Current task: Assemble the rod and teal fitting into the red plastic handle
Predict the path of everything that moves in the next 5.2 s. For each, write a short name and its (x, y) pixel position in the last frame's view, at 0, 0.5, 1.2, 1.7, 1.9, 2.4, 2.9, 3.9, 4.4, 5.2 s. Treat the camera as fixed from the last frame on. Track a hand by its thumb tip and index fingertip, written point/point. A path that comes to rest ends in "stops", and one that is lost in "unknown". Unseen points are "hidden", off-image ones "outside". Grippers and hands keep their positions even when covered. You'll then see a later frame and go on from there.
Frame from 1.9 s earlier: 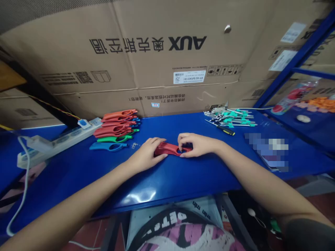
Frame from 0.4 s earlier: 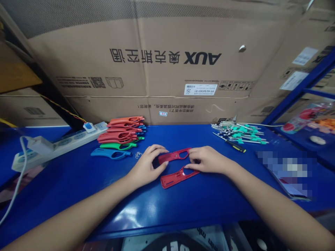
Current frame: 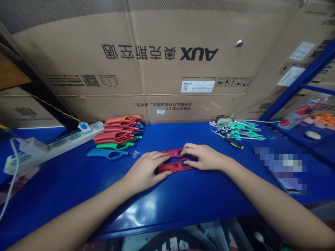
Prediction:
wired metal rod with teal tip: hidden hidden hidden (246, 118) (235, 113) (186, 145) (182, 153) (179, 159) (181, 164) (190, 156)
left hand: (170, 173)/(173, 158) (168, 170)/(172, 158) (168, 170)/(176, 160) (167, 169)/(174, 164) (162, 169)/(171, 167) (163, 154)/(160, 137) (167, 156)/(170, 152) (168, 164)/(171, 160) (170, 167)/(174, 164) (165, 156)/(169, 153)
right hand: (185, 163)/(181, 157) (185, 155)/(184, 152) (244, 129)/(241, 124) (246, 119)/(245, 117) (233, 117)/(231, 115) (188, 147)/(186, 146) (183, 156)/(181, 154) (182, 161)/(179, 160) (179, 166)/(181, 168) (183, 158)/(196, 161)

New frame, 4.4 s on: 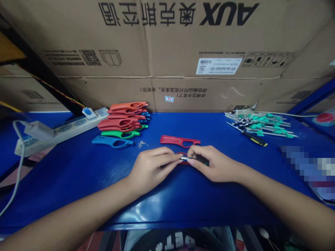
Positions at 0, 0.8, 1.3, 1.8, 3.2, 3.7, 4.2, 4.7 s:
wired metal rod with teal tip: (193, 160) (204, 151) (200, 158) (200, 158) (196, 160) (194, 161) stops
left hand: (179, 162)/(185, 159) (174, 149)/(178, 145) (171, 156)/(178, 154) (171, 155)/(180, 155) (173, 155)/(178, 155) (174, 156)/(177, 155) (173, 157)/(179, 158) (170, 173)/(180, 157)
right hand: (190, 161)/(191, 163) (195, 153)/(209, 157) (194, 162)/(204, 159) (193, 163)/(207, 161) (209, 160)/(203, 166) (193, 162)/(198, 161) (193, 162)/(193, 163) (193, 161)/(196, 161)

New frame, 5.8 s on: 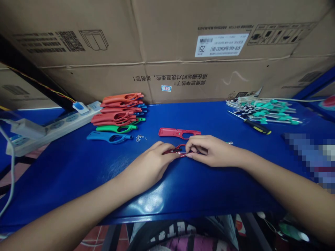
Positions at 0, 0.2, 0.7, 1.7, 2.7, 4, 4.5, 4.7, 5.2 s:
left hand: (173, 160)/(184, 156) (172, 162)/(183, 156) (172, 163)/(182, 155) (173, 161)/(182, 155) (175, 157)/(180, 149) stops
right hand: (189, 156)/(189, 155) (187, 150)/(190, 155) (187, 154)/(187, 154) (221, 109)/(216, 105) (268, 109)/(264, 104) (210, 128)/(206, 126) (214, 130)/(211, 131) (214, 131)/(212, 133) (215, 132)/(212, 131)

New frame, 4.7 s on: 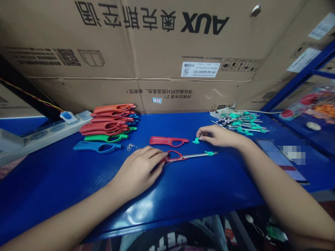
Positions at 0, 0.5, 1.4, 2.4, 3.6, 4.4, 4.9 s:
small teal fitting: (196, 141) (197, 141) (186, 144) (169, 158) stops
right hand: (200, 139)/(199, 140) (201, 140)/(198, 139) (189, 146)/(191, 146) (178, 159)/(178, 161) (182, 161)/(179, 162) (179, 161)/(178, 162) (176, 159)/(178, 158)

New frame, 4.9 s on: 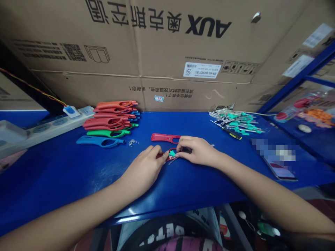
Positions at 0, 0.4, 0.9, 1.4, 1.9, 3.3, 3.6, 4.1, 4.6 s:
small clear cartridge: hidden hidden hidden hidden hidden (160, 142) (163, 145) (161, 149) (161, 150)
left hand: (165, 162)/(169, 156) (163, 161)/(169, 155) (167, 159)/(173, 154) (167, 159)/(173, 153) (166, 159)/(173, 152) (166, 147)/(166, 147) (169, 149)/(168, 145) (170, 152)/(171, 149) (169, 152)/(170, 149)
right hand: (176, 155)/(178, 154) (188, 135)/(191, 137) (213, 125)/(215, 126) (232, 116)/(232, 112) (212, 114)/(215, 110) (174, 158)/(175, 160) (171, 149)/(176, 149) (173, 147)/(172, 149) (173, 147)/(173, 149)

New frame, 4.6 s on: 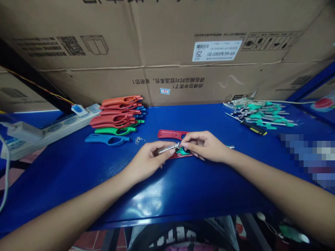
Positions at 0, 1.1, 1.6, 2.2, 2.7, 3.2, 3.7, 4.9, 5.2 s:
small clear cartridge: (168, 149) (170, 154) (170, 152) (170, 154) (166, 152) (166, 156) (167, 155) (170, 152) (172, 152)
left hand: (177, 151)/(178, 147) (177, 155)/(182, 152) (178, 153)/(181, 151) (179, 153)/(184, 150) (170, 154)/(170, 154) (171, 158)/(172, 157) (169, 158)/(172, 157) (169, 156)/(174, 153) (171, 154)/(175, 152)
right hand: (181, 146)/(181, 147) (182, 150)/(182, 154) (180, 147)/(183, 149) (181, 148)/(183, 150) (180, 141)/(181, 143) (181, 143)/(178, 144) (183, 152)/(175, 153) (193, 141)/(190, 141) (193, 142)/(192, 140)

